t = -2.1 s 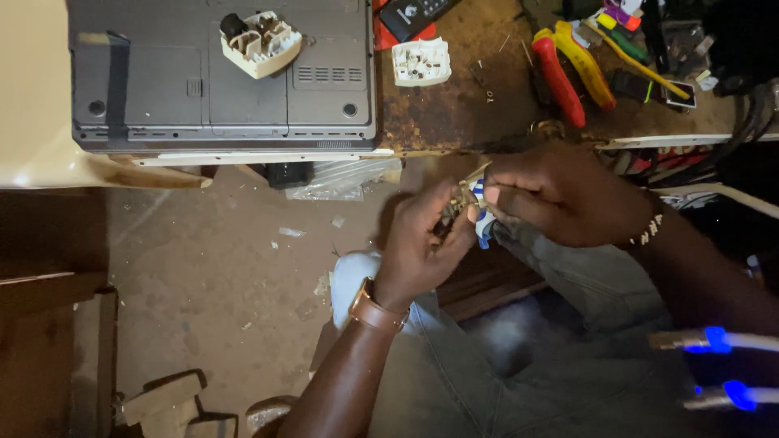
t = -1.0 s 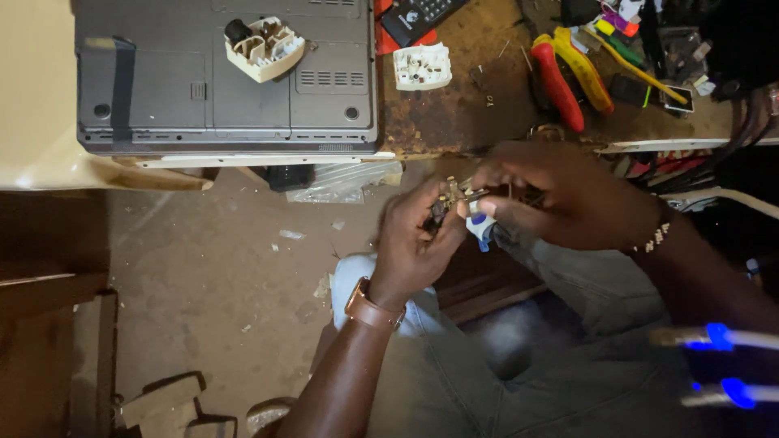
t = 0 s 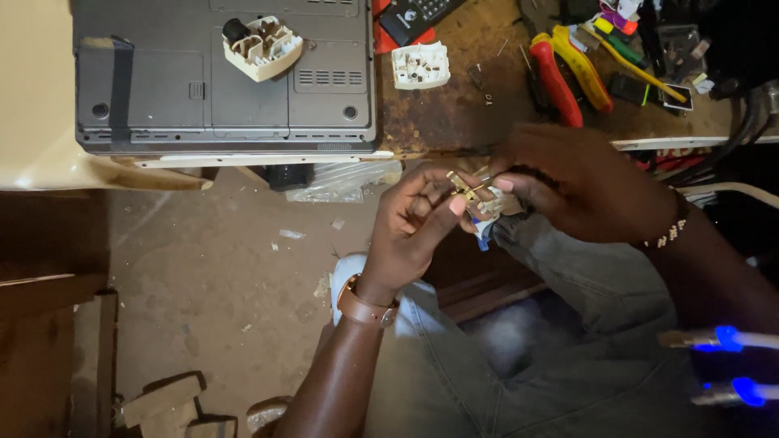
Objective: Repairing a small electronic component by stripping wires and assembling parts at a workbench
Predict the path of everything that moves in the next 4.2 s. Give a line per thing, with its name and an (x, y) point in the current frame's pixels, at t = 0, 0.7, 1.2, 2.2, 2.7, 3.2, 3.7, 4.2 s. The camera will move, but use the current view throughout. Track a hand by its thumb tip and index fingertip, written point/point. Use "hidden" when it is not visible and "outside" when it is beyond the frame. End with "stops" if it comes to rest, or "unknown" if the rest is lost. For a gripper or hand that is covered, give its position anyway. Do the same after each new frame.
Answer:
brass contact strip assembly: (467, 191) (452, 191) (446, 190) (468, 186) (457, 173) (455, 185) (461, 189) (456, 198)
left hand: (464, 199)/(469, 186) (460, 203)/(460, 211) (458, 196)/(453, 212) (458, 189)/(460, 178) (436, 185)/(424, 174) (439, 190)/(432, 181) (425, 185)/(433, 175) (433, 179)/(432, 224)
right hand: (501, 182)/(495, 179) (484, 205)/(489, 198) (472, 216)/(478, 195) (499, 175)/(494, 152) (467, 190)/(487, 181) (470, 189)/(470, 166) (477, 201)/(471, 190) (471, 210)/(462, 196)

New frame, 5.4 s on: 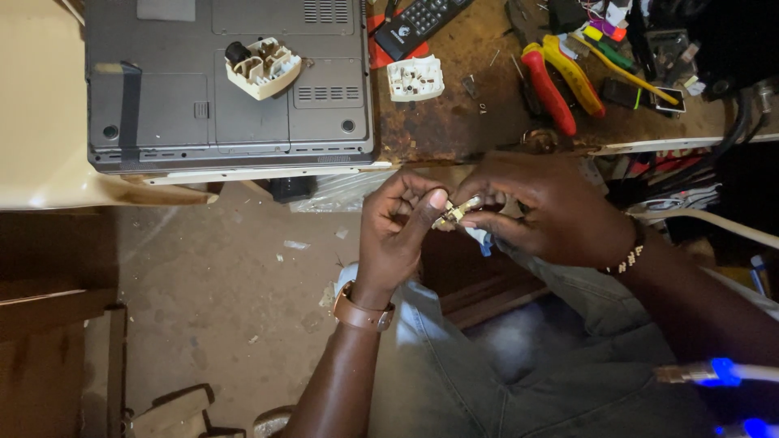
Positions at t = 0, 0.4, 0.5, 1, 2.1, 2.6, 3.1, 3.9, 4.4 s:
brass contact strip assembly: (455, 213) (456, 207) (449, 185) (449, 189) (452, 186) (448, 187) (455, 187) (463, 184) (462, 184)
left hand: (441, 192)/(443, 199) (437, 190)/(444, 189) (428, 181)/(436, 181) (432, 184)/(433, 179) (432, 186)/(434, 184) (428, 180)/(431, 187) (436, 183)/(445, 184) (447, 193)/(449, 182) (447, 190)/(451, 185)
right hand: (462, 228)/(454, 204) (463, 217)/(461, 188) (475, 202)/(481, 159) (463, 187)/(467, 202) (458, 201)/(472, 199) (462, 197)/(465, 198) (465, 187)/(475, 198) (471, 183)/(484, 190) (470, 184)/(481, 194)

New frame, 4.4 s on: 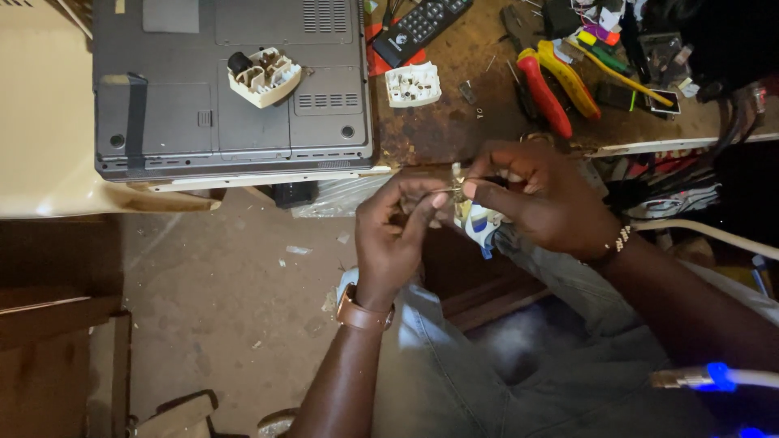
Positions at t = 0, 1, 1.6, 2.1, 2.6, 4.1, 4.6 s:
brass contact strip assembly: (456, 187) (458, 188) (452, 195) (457, 187) (536, 135) (477, 183) (450, 185)
white plug adapter housing with black socket: (264, 77) (264, 77) (264, 77) (264, 77) (264, 77) (424, 203) (405, 201)
left hand: (441, 194)/(445, 188) (449, 202)/(443, 186) (427, 192)/(440, 249) (422, 185)/(429, 231) (448, 168)/(452, 158) (449, 204)/(435, 165) (451, 204)/(433, 175)
right hand: (464, 187)/(475, 197) (465, 188)/(479, 196) (458, 197)/(468, 209) (466, 187)/(478, 194) (555, 123)/(559, 144) (486, 176)/(486, 187) (464, 184)/(460, 189)

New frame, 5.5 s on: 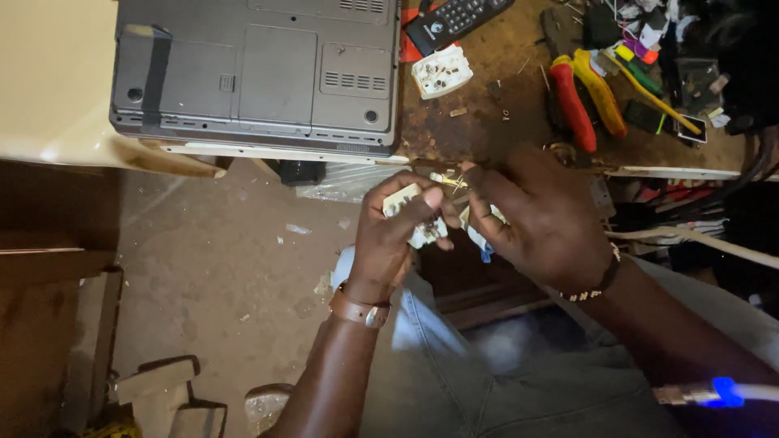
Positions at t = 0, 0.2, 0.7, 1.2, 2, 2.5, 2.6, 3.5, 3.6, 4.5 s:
brass contact strip assembly: (450, 181) (442, 184) (453, 195) (465, 199) (473, 188) (454, 196) (453, 195) (441, 206) (439, 206) (433, 203)
white plug adapter housing with black socket: (415, 215) (419, 216) (421, 217) (425, 221) (443, 206) (438, 196) (439, 193) (438, 191) (436, 191) (429, 191)
left hand: (440, 193)/(436, 199) (444, 193)/(447, 194) (453, 201)/(453, 208) (458, 210)/(456, 208) (415, 182)/(459, 169) (404, 197)/(436, 158) (406, 195)/(432, 153) (407, 204)/(426, 156) (406, 205)/(424, 155) (413, 222)/(424, 160)
right hand: (471, 195)/(468, 173) (462, 197)/(458, 177) (458, 217)/(452, 161) (468, 217)/(469, 201) (483, 197)/(498, 187) (473, 206)/(486, 192) (472, 202)/(486, 193) (453, 211)/(460, 198) (450, 212)/(458, 199) (444, 206)/(446, 188)

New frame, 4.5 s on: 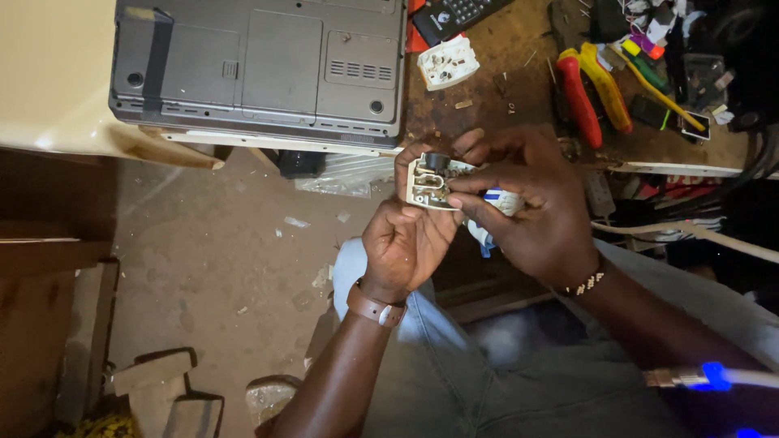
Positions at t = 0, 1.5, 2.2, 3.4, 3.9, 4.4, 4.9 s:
brass contact strip assembly: (438, 195) (430, 189) hidden hidden (441, 168) stops
white plug adapter housing with black socket: (436, 181) (432, 179) (459, 169) (450, 177) stops
left hand: (417, 214)/(429, 151) (419, 199)/(421, 134) (428, 175)/(439, 125) (426, 190)/(453, 152) (429, 178)/(450, 156) (435, 179)/(447, 166) (432, 179)/(456, 172)
right hand: (449, 198)/(452, 180) (450, 226)/(443, 184) (471, 189)/(465, 154) (467, 197)/(493, 162) (448, 192)/(447, 174) stops

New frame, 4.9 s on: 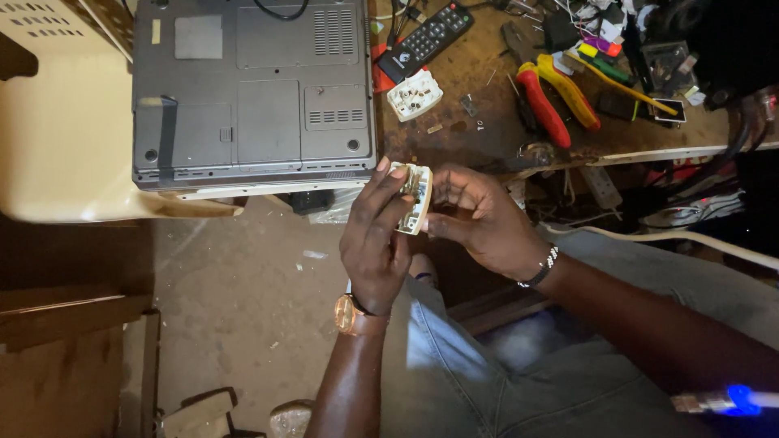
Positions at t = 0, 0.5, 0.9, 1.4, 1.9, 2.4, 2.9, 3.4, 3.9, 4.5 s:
brass contact strip assembly: (409, 195) (407, 197) (408, 196) (406, 201) (423, 208) (428, 207) (427, 206) (428, 205) (431, 206) (435, 208)
white plug adapter housing with black socket: (411, 198) (410, 198) (410, 197) (407, 199) (423, 208) (426, 208) (428, 207) stops
left hand: (397, 205)/(414, 197) (401, 207)/(401, 199) (396, 204)/(411, 194) (395, 208)/(397, 208) (412, 224)/(419, 216) (415, 222)/(421, 211) (406, 220)/(427, 206) (408, 222)/(430, 206) (414, 221)/(437, 206) (423, 219)/(436, 207)
right hand: (417, 217)/(416, 197) (417, 219)/(417, 199) (424, 219)/(413, 195) (448, 201)/(433, 176) (430, 201)/(427, 189) (435, 198)/(435, 193) (437, 203)/(436, 199) (437, 201)/(437, 195) (439, 201)/(437, 194) (441, 216)/(453, 205)

